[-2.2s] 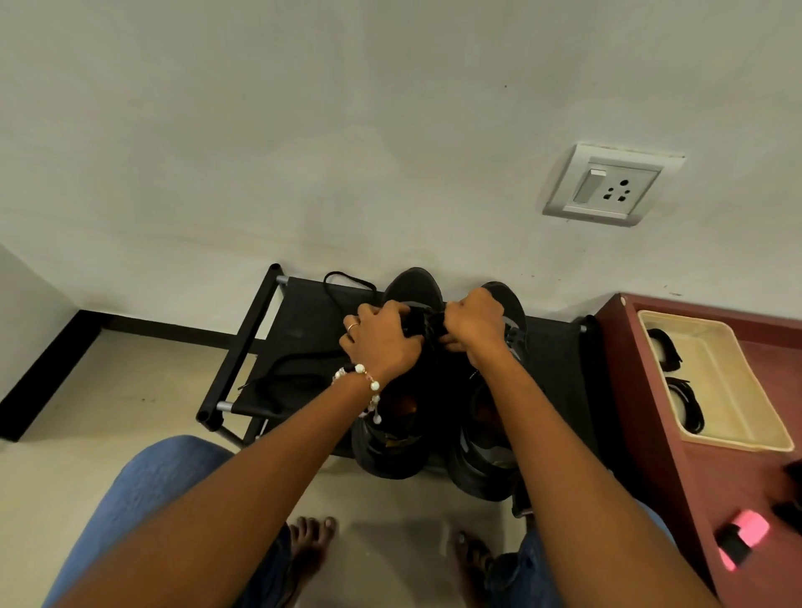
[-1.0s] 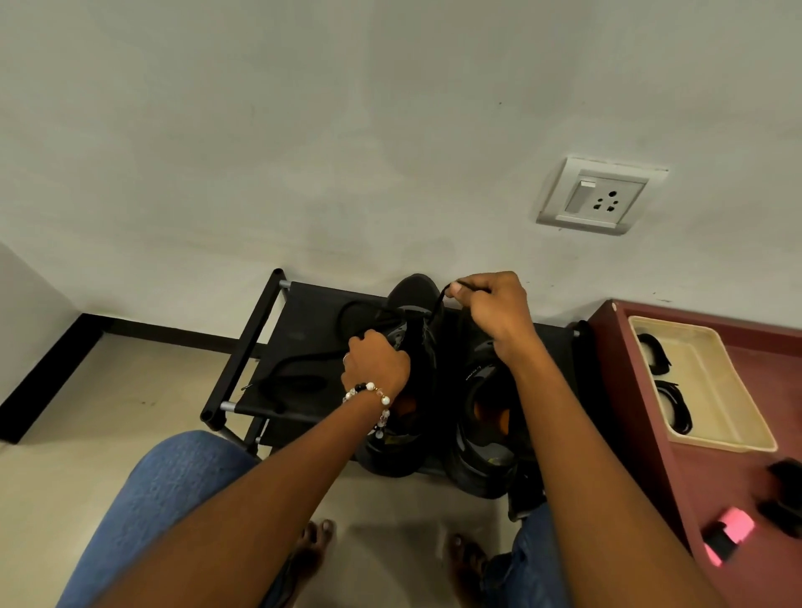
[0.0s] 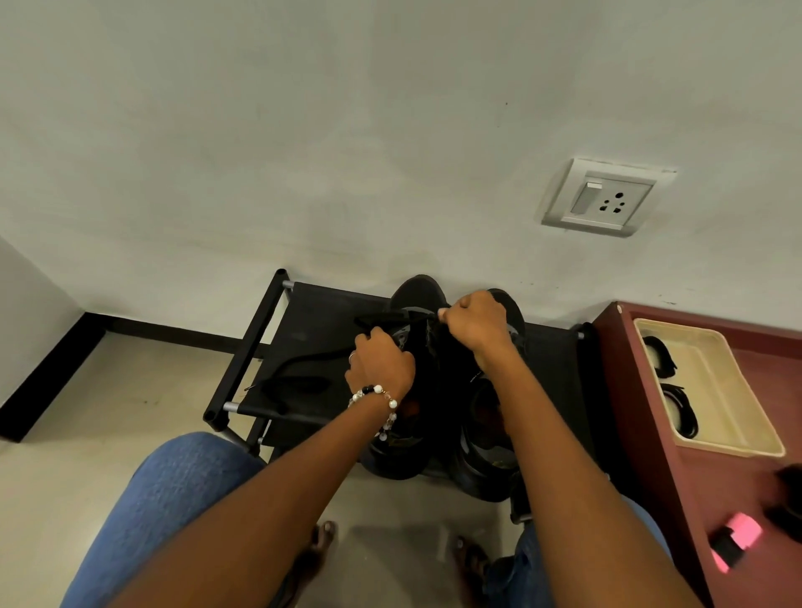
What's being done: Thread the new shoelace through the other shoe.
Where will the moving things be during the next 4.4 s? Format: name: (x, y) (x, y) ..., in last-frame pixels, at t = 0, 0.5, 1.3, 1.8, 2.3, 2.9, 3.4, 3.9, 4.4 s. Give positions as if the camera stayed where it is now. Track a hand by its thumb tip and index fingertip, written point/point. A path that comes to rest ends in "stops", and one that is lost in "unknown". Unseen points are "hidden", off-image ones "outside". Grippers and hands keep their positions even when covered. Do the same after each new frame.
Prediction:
black shoelace: (431, 315) (472, 302) (459, 307) (449, 316) (411, 320) (411, 325) (410, 325) (403, 323) (390, 318)
left hand: (401, 352)/(384, 339) (400, 351)/(383, 340) (404, 352)/(382, 339) (402, 352)/(386, 346) (421, 342)/(398, 326) (408, 329)/(398, 320) (407, 325)/(403, 328) (399, 317)/(394, 315) (375, 303)/(376, 321)
right hand: (446, 312)/(459, 323) (525, 216)/(519, 230) (466, 303)/(473, 315) (466, 303)/(485, 305) (430, 307)/(429, 293) (419, 322)/(421, 327) (417, 328)/(406, 337) (417, 320)/(412, 324) (417, 341)/(441, 324)

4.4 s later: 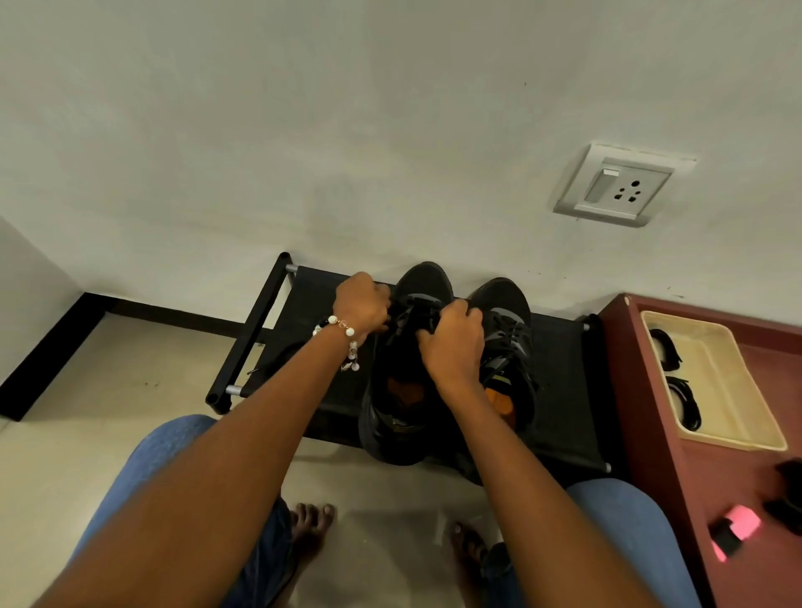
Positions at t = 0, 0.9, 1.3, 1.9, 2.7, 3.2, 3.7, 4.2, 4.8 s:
black shoelace: (396, 305) (400, 315) (391, 277) (402, 310) (369, 261) (381, 313) (392, 304) (367, 264) (382, 225)
left hand: (381, 289)/(382, 308) (395, 310)/(391, 311) (374, 249)/(389, 260) (399, 304)/(398, 301) (334, 199)/(341, 207) (376, 305)/(371, 313) (380, 285)/(369, 301) (375, 208)/(385, 203) (346, 209)/(350, 178)
right hand: (423, 329)/(448, 312) (434, 354)/(438, 356) (432, 354)/(431, 359) (432, 354)/(434, 363) (429, 352)/(434, 355) (429, 353)/(437, 353) (430, 353)/(436, 355) (418, 327)/(433, 328) (416, 260)/(408, 269)

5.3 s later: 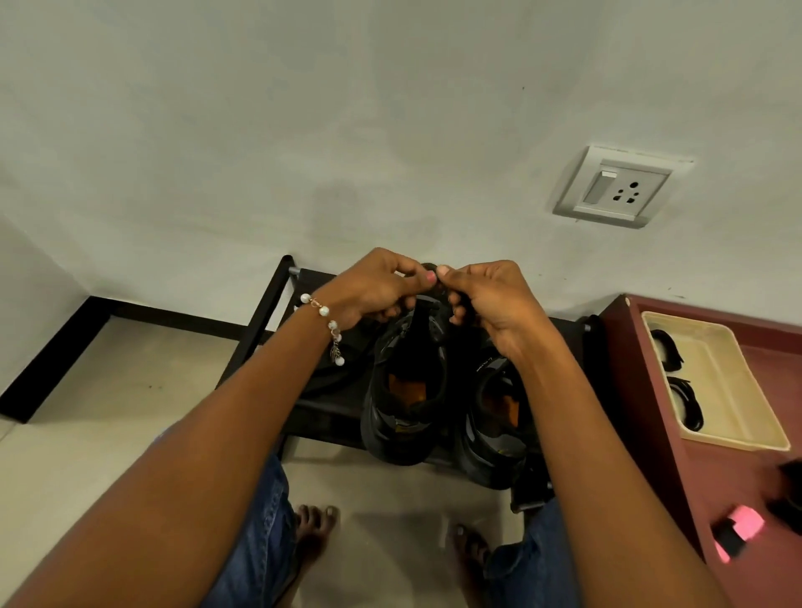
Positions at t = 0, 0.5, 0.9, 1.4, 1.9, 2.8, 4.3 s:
black shoelace: (434, 278) (410, 282) (437, 294) (427, 319) (428, 323) (437, 324) (440, 318)
left hand: (435, 275)/(436, 287) (362, 263)/(344, 245) (434, 292)/(445, 278) (421, 310)/(420, 311) (425, 315)/(425, 316) (417, 312)/(422, 323) (420, 344)/(385, 323)
right hand: (436, 269)/(440, 290) (474, 299)/(456, 298) (441, 285)/(446, 293) (420, 352)/(436, 342) (434, 349)/(440, 341) (445, 323)/(438, 324) (447, 317)/(455, 328)

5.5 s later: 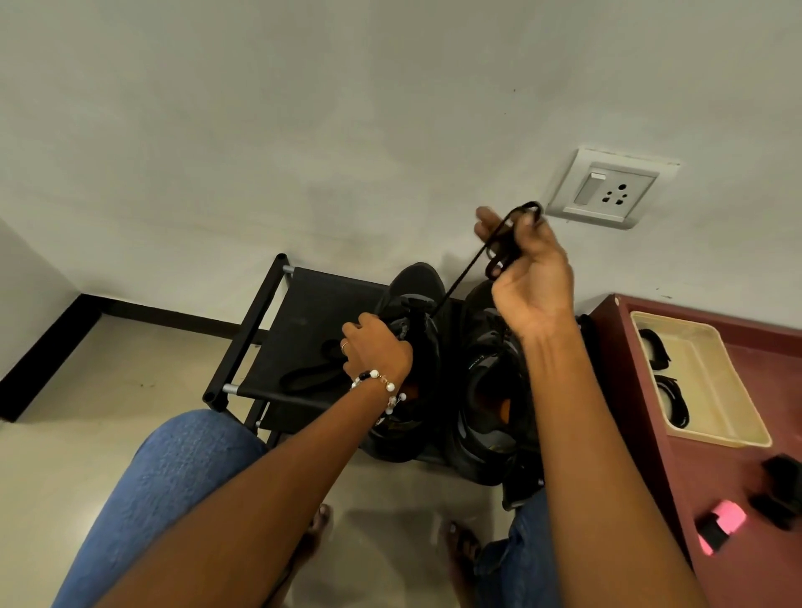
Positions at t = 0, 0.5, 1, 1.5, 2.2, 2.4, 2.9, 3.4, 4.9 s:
black shoelace: (471, 266) (430, 312) (451, 296) (423, 307) (406, 317) (406, 316) (401, 319) (405, 319) (391, 317)
left hand: (401, 341)/(375, 322) (401, 339)/(377, 320) (404, 337)/(376, 319) (425, 342)/(400, 317) (402, 320)/(396, 309) (400, 319)/(395, 309) (397, 316)/(393, 307) (402, 314)/(397, 332) (386, 314)/(383, 317)
right hand: (515, 216)/(511, 216) (433, 315)/(439, 314) (445, 302)/(451, 308) (445, 301)/(439, 296) (413, 310)/(419, 325) (413, 308)/(411, 322) (409, 311)/(411, 322) (401, 315)/(399, 329) (430, 348)/(428, 358)

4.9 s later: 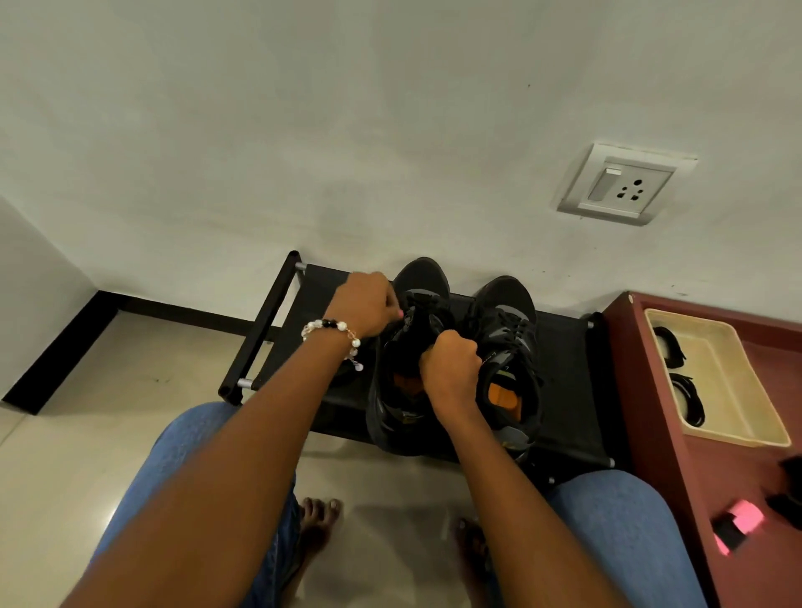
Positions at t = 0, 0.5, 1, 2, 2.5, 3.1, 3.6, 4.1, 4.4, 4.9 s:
black shoelace: (403, 313) (394, 269) (405, 312) (372, 267) (400, 305) (392, 316) (389, 285) (401, 236) (404, 242) (402, 249)
left hand: (398, 310)/(395, 314) (375, 234)/(386, 247) (404, 303)/(400, 305) (309, 178)/(333, 189) (394, 301)/(383, 311) (393, 313)/(382, 315) (381, 254)/(380, 268) (392, 210)/(418, 204) (390, 213)/(404, 202) (412, 227)/(409, 210)
right hand: (442, 345)/(440, 354) (440, 349)/(439, 356) (438, 348)/(440, 353) (437, 348)/(439, 350) (439, 346)/(440, 350) (437, 348)/(442, 348) (439, 347)/(441, 348) (379, 262)/(390, 262) (415, 271)/(406, 276) (396, 256)/(412, 239)

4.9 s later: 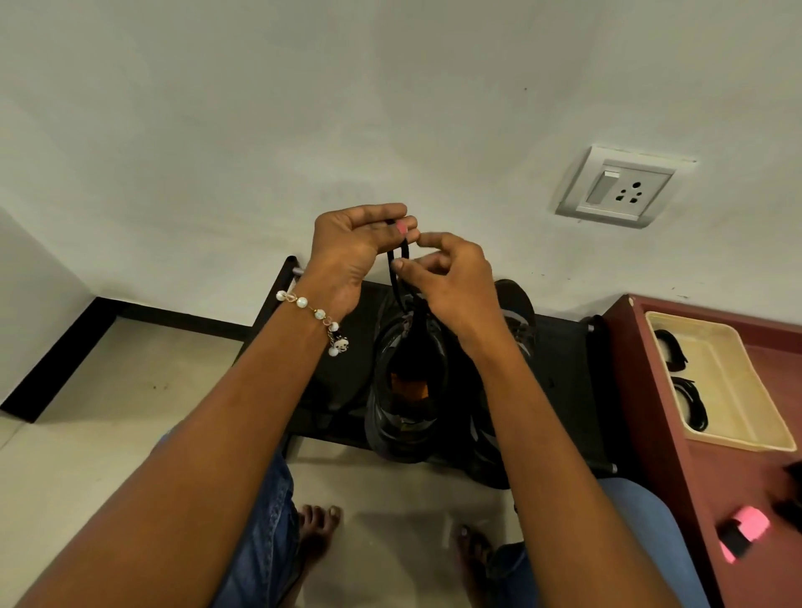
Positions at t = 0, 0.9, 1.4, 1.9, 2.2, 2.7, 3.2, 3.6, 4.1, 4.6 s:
black shoelace: (399, 255) (428, 280) (435, 294) (435, 302) (425, 322) (432, 324) (433, 326) (436, 325) (447, 313) (443, 308)
left hand: (409, 232)/(405, 215) (408, 266)/(404, 280) (430, 292)/(437, 271) (432, 304)/(437, 292) (420, 309)/(413, 318) (424, 320)/(417, 322) (423, 321)/(425, 327) (428, 323)/(434, 324) (408, 345)/(376, 322) (399, 350)/(376, 347)
right hand: (393, 261)/(408, 244) (449, 283)/(449, 302) (444, 302)/(433, 300) (437, 294)/(438, 308) (418, 345)/(434, 341) (441, 337)/(442, 339) (439, 344)/(438, 340) (443, 319)/(440, 335) (469, 298)/(465, 314) (447, 303)/(452, 299)

